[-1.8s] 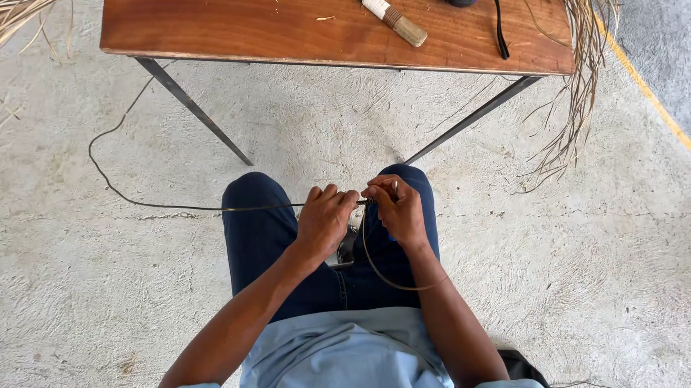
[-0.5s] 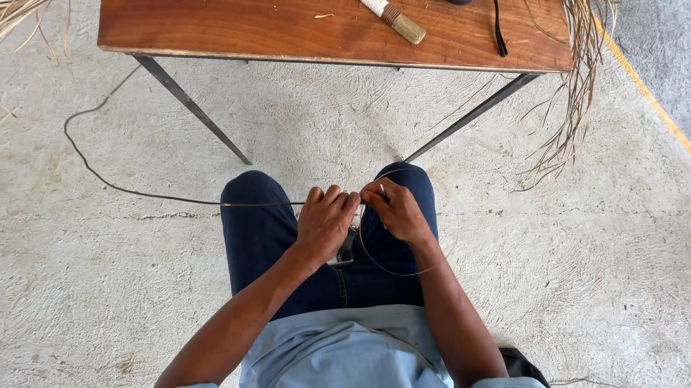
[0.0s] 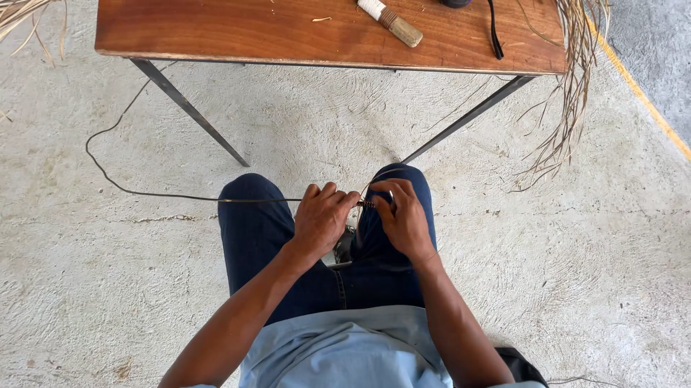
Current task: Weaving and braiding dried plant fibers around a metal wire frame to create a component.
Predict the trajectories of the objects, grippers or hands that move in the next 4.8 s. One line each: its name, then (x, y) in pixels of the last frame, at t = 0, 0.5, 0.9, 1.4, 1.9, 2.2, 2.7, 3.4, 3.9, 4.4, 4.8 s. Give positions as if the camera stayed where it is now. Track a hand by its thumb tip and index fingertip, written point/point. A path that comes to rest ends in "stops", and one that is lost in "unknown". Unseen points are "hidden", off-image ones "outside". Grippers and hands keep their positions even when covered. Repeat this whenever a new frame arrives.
braided piece with long dark wire tail: (362, 203) (361, 206) (363, 202) (360, 173) (343, 178) (354, 197) (355, 205) (359, 208) (362, 210) (363, 191) (363, 183)
thin tan fiber strip: (376, 176) (416, 195) (345, 146) (361, 190) (499, 289) (472, 299) (396, 274) (402, 282) (415, 270) (409, 171) (354, 205)
blue-handled awl: (393, 203) (391, 209) (385, 178) (459, 231) (631, 355) (431, 254) (388, 195) (390, 199) (385, 202) hidden hidden
left hand: (352, 204)/(356, 195) (358, 210)/(356, 208) (351, 205)/(362, 194) (347, 177)/(356, 166) (329, 177)/(336, 169) (340, 196)/(335, 197) (351, 209)/(348, 205) (353, 212)/(353, 204) (360, 217)/(356, 206) (346, 194)/(347, 193) (348, 185)/(344, 191)
right hand: (370, 198)/(369, 190) (375, 192)/(374, 191) (360, 181)/(360, 174) (381, 205)/(375, 207) (668, 318)/(635, 297) (455, 196)/(441, 184) (366, 190)/(363, 189) (367, 195)/(365, 197) (365, 200)/(365, 200) (356, 218)/(357, 208) (365, 221)/(365, 218)

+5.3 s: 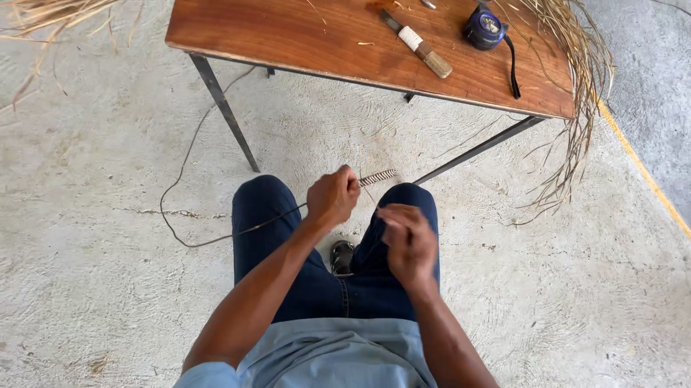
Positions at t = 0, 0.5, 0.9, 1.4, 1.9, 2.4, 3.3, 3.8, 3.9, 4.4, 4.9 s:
braided piece with long dark wire tail: (370, 179) (355, 187) (372, 208) (369, 220) (366, 224) (368, 225) (363, 215) (363, 219) (363, 218) (358, 212) (373, 201)
thin tan fiber strip: (371, 197) (430, 283) (403, 292) (423, 292) (412, 288) (407, 278) (365, 199) (410, 199) (412, 196) (347, 183) (361, 209)
blue-handled awl: hidden (543, 281) (483, 255) (431, 232) (393, 216) (393, 215) (390, 213) (385, 227) (387, 221) (384, 198) hidden
left hand: (357, 183)/(352, 184) (339, 189)/(337, 194) (360, 213)/(358, 210) (363, 223)/(359, 220) (364, 227)/(359, 222) (363, 230)/(360, 224) (352, 218)/(349, 217) (354, 220)/(356, 215) (353, 220)/(356, 214) (347, 210)/(354, 208) (356, 202)/(362, 196)
right hand: (393, 218)/(390, 213) (646, 304)/(658, 297) (401, 199)/(398, 192) (384, 200)/(382, 194) (374, 212)/(372, 203) (371, 215)/(370, 201) (369, 213)/(371, 192) (370, 219)/(372, 216) (375, 213)/(375, 212) (361, 196)/(363, 190) (366, 218)/(368, 211)

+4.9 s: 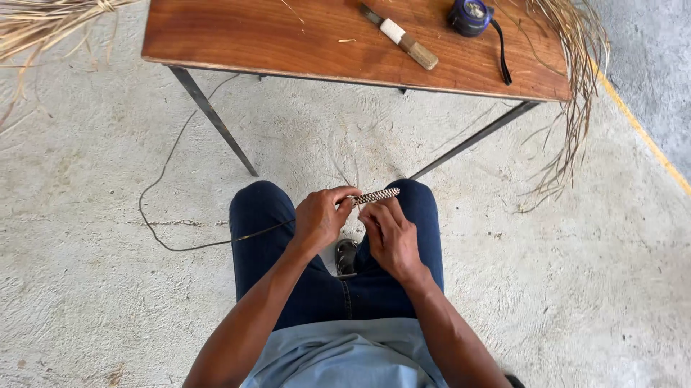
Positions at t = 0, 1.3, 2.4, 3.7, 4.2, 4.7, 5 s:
braided piece with long dark wire tail: (370, 197) (360, 206) (363, 213) (381, 188) stops
thin tan fiber strip: (357, 207) (399, 288) (409, 269) (317, 315) (327, 335) (329, 260) (334, 337)
left hand: (353, 200)/(359, 193) (345, 206)/(349, 206) (354, 215)/(352, 216) (366, 202)/(363, 199) stops
right hand: (363, 216)/(364, 209) (377, 201)/(375, 192) (369, 193)/(369, 190) (373, 234)/(381, 210) (374, 224)/(375, 206) (374, 223)/(375, 206) (373, 224)/(373, 210)

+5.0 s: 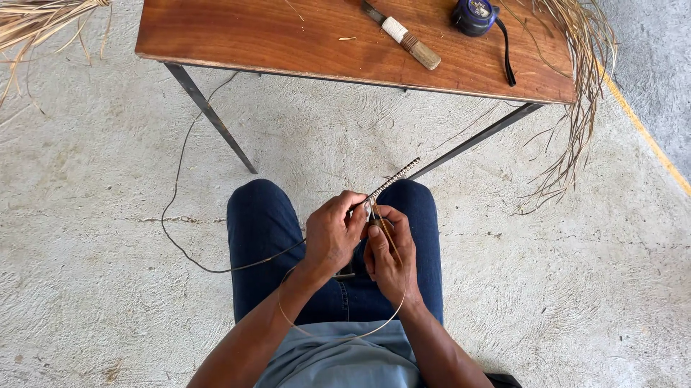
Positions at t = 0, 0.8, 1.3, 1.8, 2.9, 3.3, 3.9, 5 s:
braided piece with long dark wire tail: (383, 185) (395, 198) (360, 220) (369, 224) (366, 224) stops
thin tan fiber strip: (335, 339) (363, 356) (386, 246) (450, 225) (454, 249) (452, 254) (429, 290) (418, 293)
blue-handled awl: (380, 232) (395, 267) (472, 260) (578, 250) (401, 216) (400, 216) (395, 218) (389, 220)
left hand: (365, 205)/(364, 198) (382, 224)/(377, 209) (349, 220)/(352, 215) (355, 222)/(353, 218) (358, 226)/(356, 222) stops
right hand: (373, 226)/(373, 211) (393, 234)/(386, 219) (359, 236)/(365, 221) (654, 228)/(635, 227) (381, 206)/(378, 204) (380, 207)/(377, 205) (372, 213)/(371, 211) (368, 216)/(363, 220)

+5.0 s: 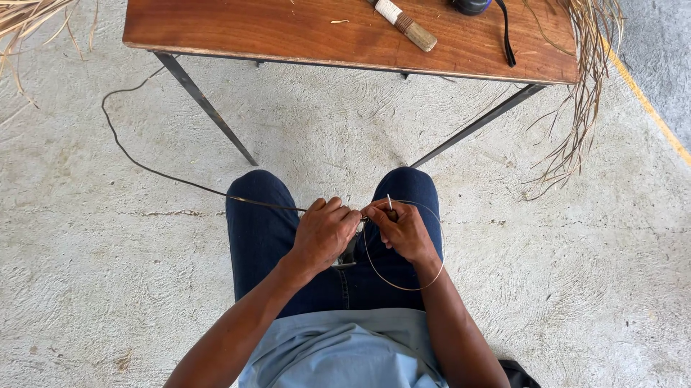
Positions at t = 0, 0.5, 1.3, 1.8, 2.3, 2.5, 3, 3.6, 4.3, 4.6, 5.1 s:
braided piece with long dark wire tail: (364, 219) (363, 211) (381, 197) (377, 196) (377, 199) (381, 202) (383, 205) (375, 200) (378, 203) (378, 200) (375, 209)
thin tan fiber strip: (421, 288) (412, 257) (495, 209) (485, 204) (470, 199) (465, 184) (421, 167) (377, 161) (529, 269) (430, 272) (421, 225)
blue-handled awl: (392, 213) (394, 210) (406, 210) (402, 207) (399, 210) (406, 213) (408, 191) (393, 210) (608, 315) (627, 290) (377, 235)
left hand: (358, 224)/(355, 219) (353, 214)/(348, 210) (367, 194)/(366, 186) (362, 192)/(362, 188) (370, 197)/(375, 190) (369, 195)/(372, 190) (372, 201)/(373, 195) (366, 196)/(375, 187) (364, 197)/(372, 192) (359, 189)/(360, 187) (360, 201)/(364, 201)
right hand: (370, 209)/(365, 213) (370, 211)/(367, 201) (384, 206)/(382, 199) (378, 207)/(376, 200) (377, 205)/(376, 199) (380, 211)/(391, 193) (390, 187)/(390, 186) (374, 202)/(378, 197) (681, 324)/(651, 315) (661, 255)/(659, 226) (369, 234)/(370, 222)

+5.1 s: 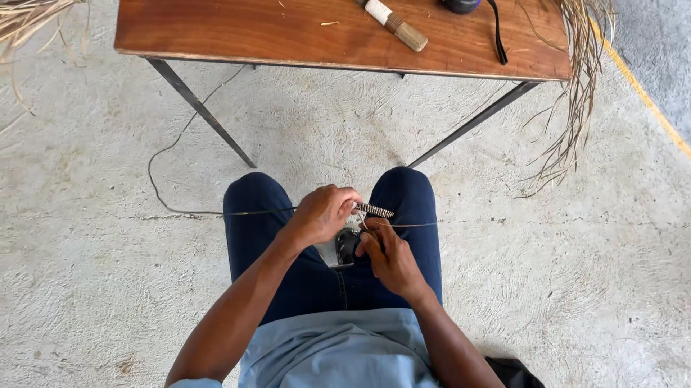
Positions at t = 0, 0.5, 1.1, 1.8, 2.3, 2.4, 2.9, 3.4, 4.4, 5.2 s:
braided piece with long dark wire tail: (370, 209) (373, 208) (384, 214) (372, 205) (378, 208) (376, 206) (376, 208) (375, 209) (374, 203) (376, 202)
thin tan fiber strip: (416, 225) (425, 204) (454, 179) (466, 205) (493, 248) (416, 253) (470, 231) (422, 255) (454, 189) (411, 177)
blue-handled awl: (373, 235) (370, 234) (395, 261) (593, 224) (439, 216) (413, 220) (412, 196) (405, 199) (399, 211) (403, 204)
left hand: (355, 202)/(359, 201) (355, 204)/(360, 202) (375, 226)/(372, 215) (358, 204)/(361, 198) (366, 207)/(367, 197) (364, 207)/(365, 199) (367, 210)/(366, 207) (366, 212)/(368, 209) (363, 197)/(371, 193) (369, 201)/(367, 196)
right hand: (364, 235)/(365, 222) (372, 222)/(358, 219) (392, 230)/(369, 231) (688, 208)/(665, 201) (434, 181)/(426, 178) (407, 182)/(400, 181) (390, 183)/(386, 184) (379, 198)/(377, 207) (380, 206)/(381, 199) (387, 193)/(388, 193)

